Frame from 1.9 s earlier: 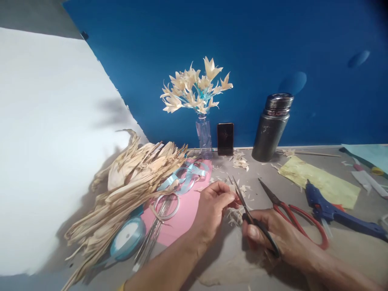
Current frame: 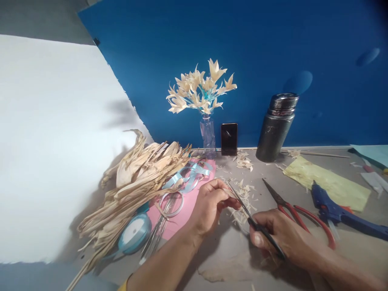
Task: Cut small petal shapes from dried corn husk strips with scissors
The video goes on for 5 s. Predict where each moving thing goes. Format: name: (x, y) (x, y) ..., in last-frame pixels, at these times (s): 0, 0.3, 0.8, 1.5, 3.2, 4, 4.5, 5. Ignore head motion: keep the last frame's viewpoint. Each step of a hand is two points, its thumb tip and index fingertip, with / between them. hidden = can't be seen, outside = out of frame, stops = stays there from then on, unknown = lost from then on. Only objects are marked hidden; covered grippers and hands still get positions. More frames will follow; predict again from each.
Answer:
black-handled scissors: (253, 221) (253, 222) (272, 198) (274, 200) (304, 171) (281, 182) (280, 183) (264, 218)
small corn husk petal: (230, 194) (230, 195) (245, 209) (248, 209) (242, 161) hidden hidden hidden
left hand: (230, 197)/(229, 196) (230, 197)/(228, 198) (239, 201)/(236, 200) (247, 206)/(242, 208) (244, 151)/(241, 152) (214, 203)/(215, 200) (221, 199)/(220, 200) (227, 207)/(228, 208)
right hand: (244, 239)/(265, 248) (243, 240)/(267, 250) (251, 210)/(251, 208) (252, 214)/(256, 209) (284, 174)/(284, 176) (265, 187)/(268, 190) (265, 189)/(269, 191) (285, 222)/(269, 217)

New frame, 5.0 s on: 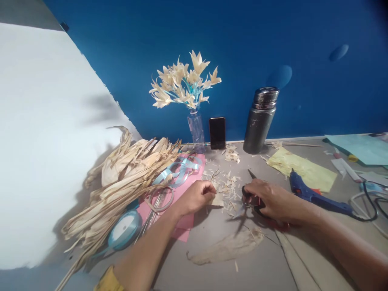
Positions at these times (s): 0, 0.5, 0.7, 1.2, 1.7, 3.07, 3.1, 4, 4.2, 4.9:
black-handled scissors: (247, 205) (254, 185) (250, 191) (249, 189) (252, 187) (253, 188) (255, 188) (265, 190) (259, 186) (261, 183)
small corn husk strip: hidden (238, 197) (239, 206) (237, 204) (236, 201) (232, 204) (232, 204) (240, 204) (235, 202) (236, 193)
left hand: (214, 198)/(215, 199) (236, 201)/(238, 191) (242, 206)/(237, 209) (243, 204)/(233, 210) (240, 201)/(232, 207) (224, 202)/(224, 204) (222, 201)/(223, 203) (218, 190)/(215, 198) (227, 187)/(234, 200) (238, 198)/(232, 195)
right hand: (265, 207)/(251, 204) (244, 203)/(247, 198) (241, 209)/(243, 204) (235, 207)/(239, 204) (236, 202)/(238, 196) (235, 199)/(242, 197) (236, 199)/(243, 198) (240, 199)/(248, 198) (239, 198)/(245, 198) (240, 186)/(245, 188)

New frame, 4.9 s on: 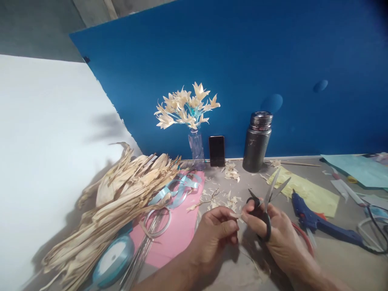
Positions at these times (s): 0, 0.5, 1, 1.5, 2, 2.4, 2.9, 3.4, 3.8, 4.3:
black-handled scissors: (264, 207) (242, 225) (244, 230) (250, 212) (251, 214) (255, 214) (259, 208) (246, 221) (242, 239) (243, 242)
small corn husk strip: (239, 217) (224, 216) (222, 217) (234, 227) (235, 232) (239, 231) (237, 221) (230, 220) (221, 220) (220, 221)
left hand: (241, 225)/(234, 219) (225, 214)/(223, 219) (220, 220)/(223, 222) (236, 222)/(230, 223) (235, 232)/(233, 233) (243, 234)/(236, 234) (236, 221)/(230, 225) (227, 221)/(223, 222) (219, 220)/(215, 220) (217, 222)/(216, 220)
right hand: (242, 211)/(247, 213) (236, 244)/(243, 247) (245, 248)/(257, 251) (232, 227)/(236, 222) (241, 233)/(244, 230) (239, 234)/(242, 227) (242, 215)/(242, 212) (241, 241)/(242, 242) (242, 269)/(256, 267) (240, 270)/(255, 272)

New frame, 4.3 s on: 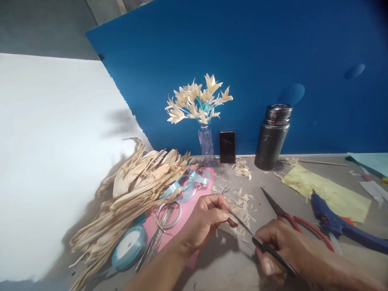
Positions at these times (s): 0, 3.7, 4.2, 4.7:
black-handled scissors: (256, 241) (247, 233) stops
small corn husk strip: (232, 218) (234, 210) stops
right hand: (253, 269)/(269, 272) (243, 248)/(254, 264) (244, 245)/(253, 262) (246, 251)/(259, 271)

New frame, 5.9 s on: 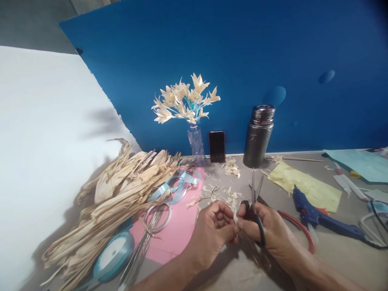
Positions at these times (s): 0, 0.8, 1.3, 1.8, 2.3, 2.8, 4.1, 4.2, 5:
small corn husk strip: (236, 221) (236, 222) (236, 222) (238, 231) (240, 230) (237, 225) (212, 203) (213, 203) (235, 227)
left hand: (246, 227)/(232, 220) (242, 228)/(233, 229) (240, 223)/(232, 224) (244, 241)/(234, 238) (245, 239)/(233, 235) (234, 227)/(229, 229) (215, 197)/(210, 198) (215, 197)/(210, 199) (239, 227)/(234, 228)
right hand: (236, 223)/(240, 219) (237, 220)/(241, 216) (239, 216)/(241, 215) (236, 232)/(242, 230) (243, 226)/(244, 225) (239, 224)/(244, 220) (240, 216)/(245, 220) (238, 217)/(244, 221) (237, 221)/(242, 220)

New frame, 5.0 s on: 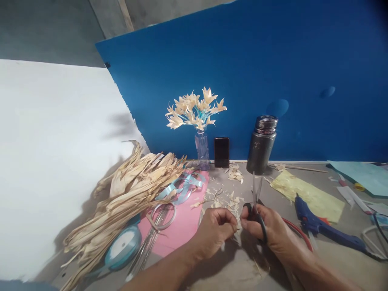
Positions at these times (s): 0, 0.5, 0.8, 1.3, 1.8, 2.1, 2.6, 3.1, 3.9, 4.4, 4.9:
black-handled scissors: (255, 208) (257, 209) (254, 212) (238, 231) (239, 230) (244, 216) (254, 211) (263, 196) (250, 206) (238, 208) (270, 188)
small corn husk strip: (236, 228) (238, 220) (237, 219) (224, 210) (225, 211) (227, 216) (237, 221) (234, 225) hidden hidden hidden
left hand: (240, 228)/(236, 228) (241, 221)/(234, 223) (239, 220)/(234, 222) (224, 213)/(223, 213) (224, 212)/(222, 213) (226, 214)/(222, 212) (236, 221)/(233, 221) (230, 222)/(228, 221) (262, 207)/(261, 204) (247, 207)/(254, 209) (206, 193)/(208, 198)
right hand: (239, 221)/(243, 221) (238, 216)/(244, 217) (234, 219)/(243, 220) (228, 248)/(244, 262) (230, 243)/(247, 260) (236, 224)/(245, 242) (239, 226)/(242, 221) (250, 206)/(251, 209) unknown

